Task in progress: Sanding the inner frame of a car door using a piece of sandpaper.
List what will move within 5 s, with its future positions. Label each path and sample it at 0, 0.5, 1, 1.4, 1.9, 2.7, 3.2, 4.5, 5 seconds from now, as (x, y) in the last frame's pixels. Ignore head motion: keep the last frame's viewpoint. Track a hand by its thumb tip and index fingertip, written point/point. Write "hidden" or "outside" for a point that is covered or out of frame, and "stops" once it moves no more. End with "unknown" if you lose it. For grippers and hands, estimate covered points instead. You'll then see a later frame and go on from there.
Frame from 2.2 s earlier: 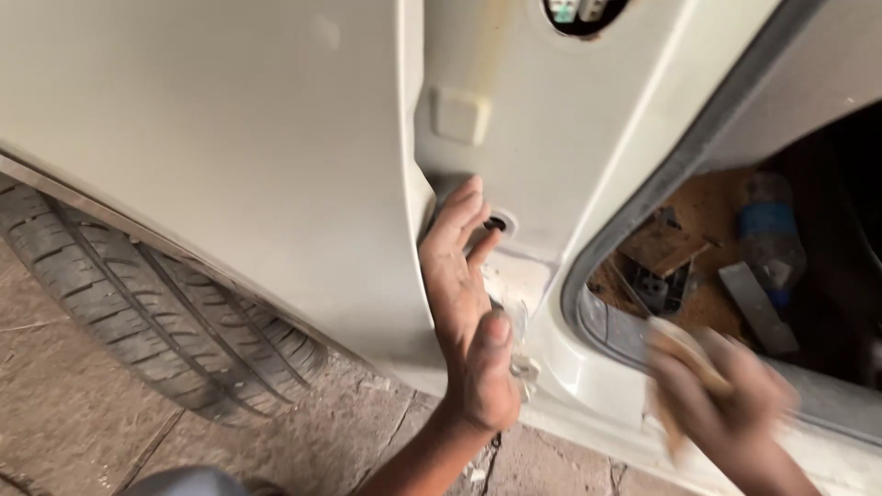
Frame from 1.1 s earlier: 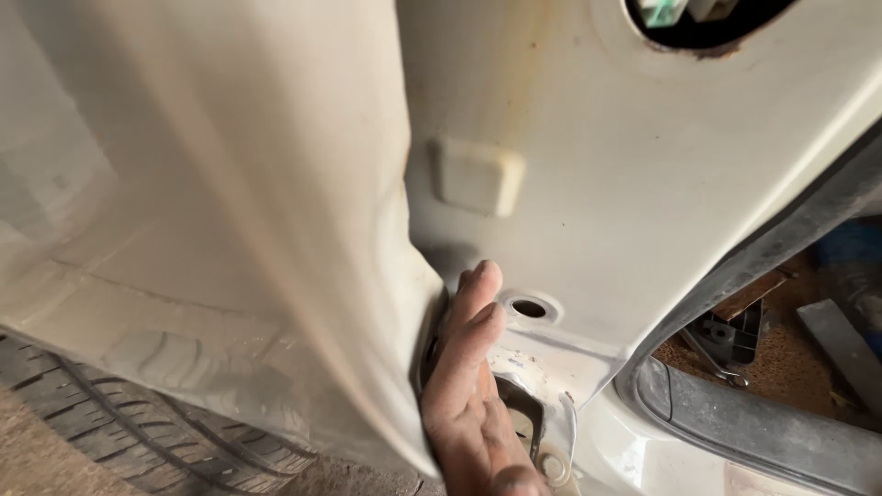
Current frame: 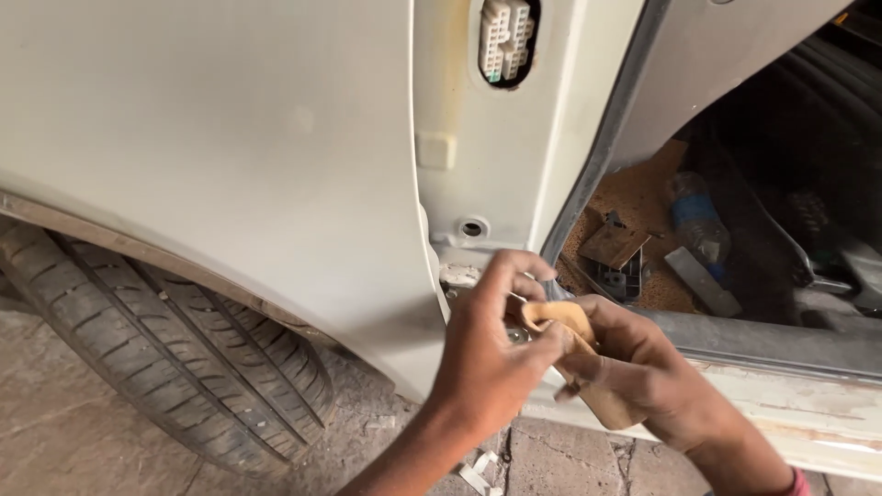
folded tan sandpaper: (579, 351) (581, 328) (542, 298) (522, 297) (497, 296) (543, 284) hidden (503, 276) hidden
left hand: (562, 321)/(546, 285) (558, 290)/(553, 285) (496, 216)/(491, 178) (463, 159)/(384, 87) (461, 157)/(365, 81) (463, 163)/(376, 87) (446, 170)/(372, 92) (463, 153)/(389, 81) (484, 162)/(390, 79)
right hand: (579, 371)/(547, 324) (565, 314)/(541, 331) (541, 297)/(532, 286) (505, 308)/(509, 299) (510, 320)/(498, 306) (550, 308)/(538, 295) (513, 308)/(502, 293) (506, 286)/(492, 267) (523, 307)/(522, 305)

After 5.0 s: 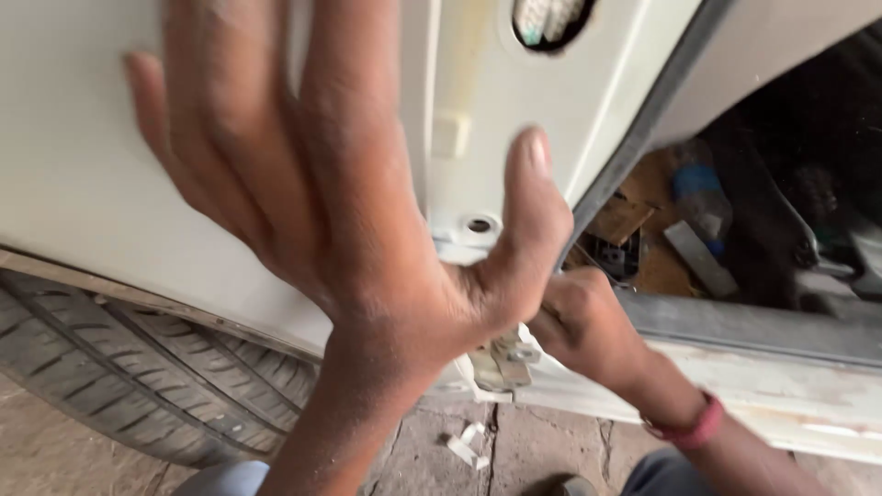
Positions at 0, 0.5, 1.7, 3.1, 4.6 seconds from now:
left hand: (499, 143)/outside (457, 137)/outside (492, 115)/outside (441, 156)/(279, 5) (407, 143)/(247, 3)
right hand: (521, 312)/(520, 308) (517, 313)/(521, 319) (505, 315)/(490, 292) (503, 321)/(511, 330) (493, 326)/(492, 320)

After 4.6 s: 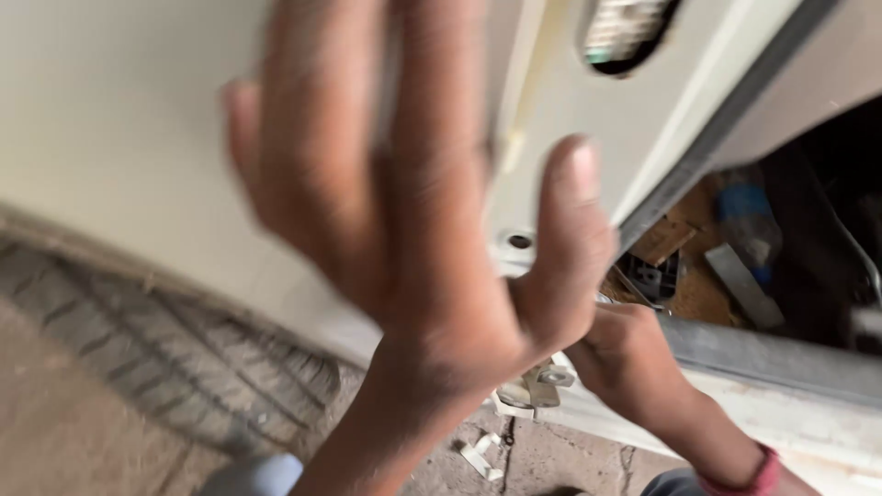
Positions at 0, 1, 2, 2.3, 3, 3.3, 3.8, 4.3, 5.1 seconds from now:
folded tan sandpaper: hidden (574, 344) (687, 316) (711, 386) (799, 365) (749, 356) (781, 430) (651, 356) (591, 298)
left hand: (548, 152)/outside (554, 181)/(458, 7) (528, 164)/(416, 35) (571, 214)/(492, 69) (757, 419)/(773, 351) (682, 367)/(707, 351) (751, 397)/(807, 397) (565, 235)/(477, 125) (503, 188)/(428, 63)
right hand: (556, 344)/(554, 338) (603, 350)/(588, 324) (664, 326)/(660, 302) (688, 307)/(656, 336) (811, 337)/(779, 337) outside (768, 444)/(711, 413) (639, 369)/(618, 351) (576, 302)/(611, 289)

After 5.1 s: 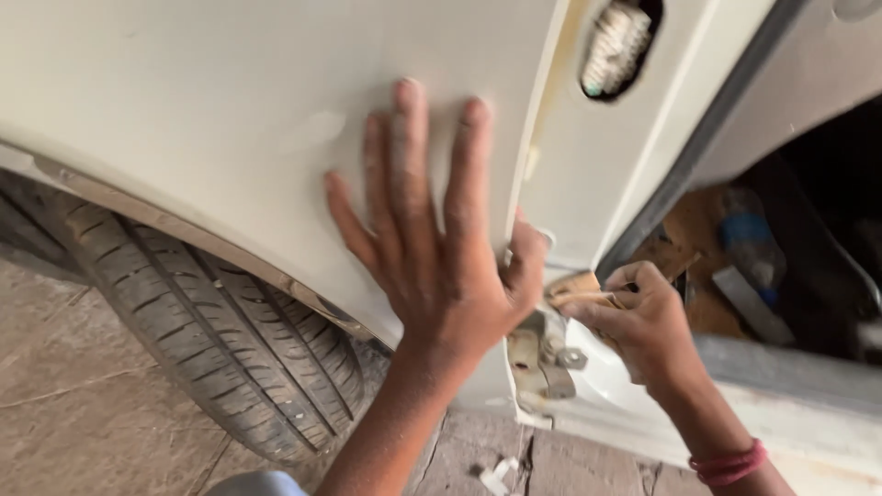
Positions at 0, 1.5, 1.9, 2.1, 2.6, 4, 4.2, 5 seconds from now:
folded tan sandpaper: (582, 295) (576, 295) (574, 289) (572, 293) (563, 284) (577, 293) (574, 289) (541, 283)
left hand: (498, 190)/(450, 110) (462, 150)/(403, 84) (534, 145)/(495, 47) (521, 160)/(480, 69) (509, 160)/(452, 91) (512, 174)/(450, 101) (483, 188)/(421, 134) (456, 187)/(399, 116)
right hand: (569, 297)/(599, 287) (569, 300)/(600, 288) (573, 298)/(603, 285) (565, 300)/(598, 285) (551, 291)/(590, 265) (544, 294)/(590, 298) (550, 304)/(582, 296) (528, 298)/(556, 306)

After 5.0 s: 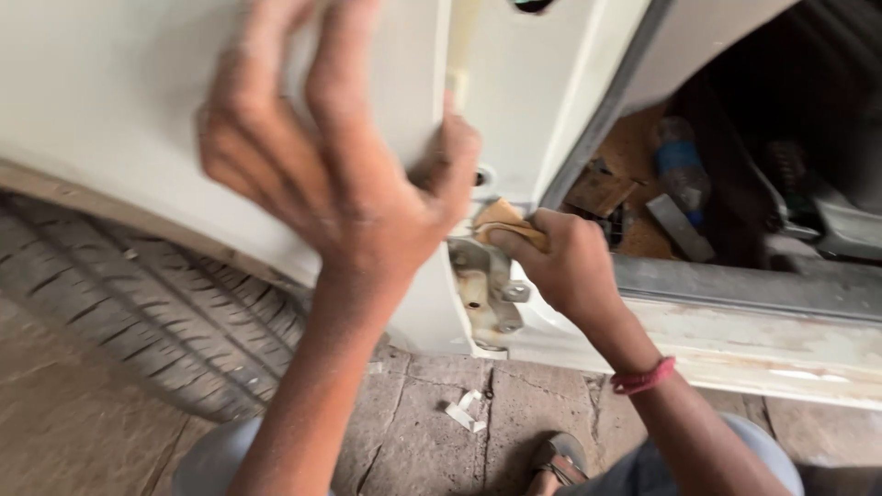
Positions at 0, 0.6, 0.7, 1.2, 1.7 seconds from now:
folded tan sandpaper: (507, 225) (524, 232) (510, 227) (529, 226) (659, 241)
left hand: (412, 113)/(335, 10) (437, 96)/(357, 5) (434, 95)/(356, 10) (441, 100)/(364, 28) (455, 131)/(391, 59)
right hand: (495, 241)/(523, 247) (501, 246)/(544, 255) (502, 247)/(540, 253) (530, 255)/(543, 258) (643, 256)/(641, 261)

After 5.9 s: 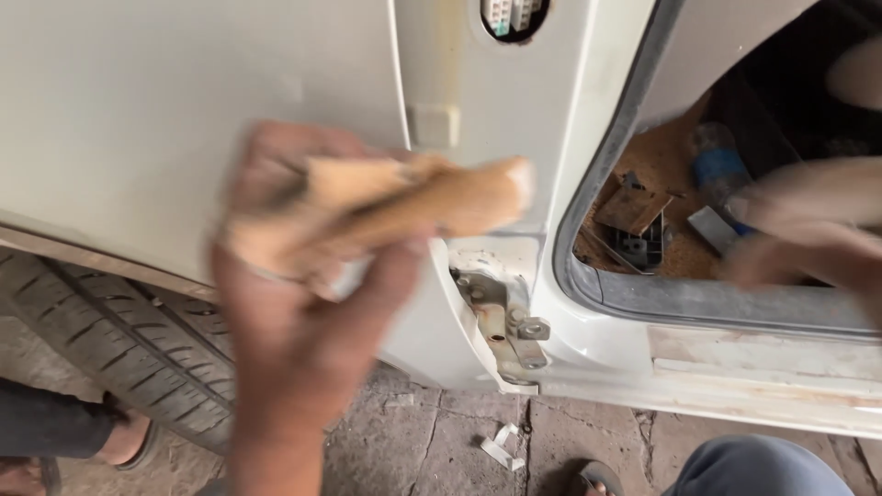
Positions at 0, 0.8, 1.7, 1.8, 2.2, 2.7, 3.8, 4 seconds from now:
folded tan sandpaper: (379, 209) (652, 323) (643, 226) (684, 261) (634, 276) (631, 299) (457, 208) (452, 201)
left hand: (428, 218)/(398, 168) (602, 336)/(587, 339) (571, 266)/(577, 249) (572, 269)/(581, 245) (569, 265)/(574, 249) (609, 311)/(590, 251) (323, 166)/(225, 105) (314, 169)/(216, 113)
right hand: (806, 198)/(775, 210) (649, 334)/(629, 321) unknown

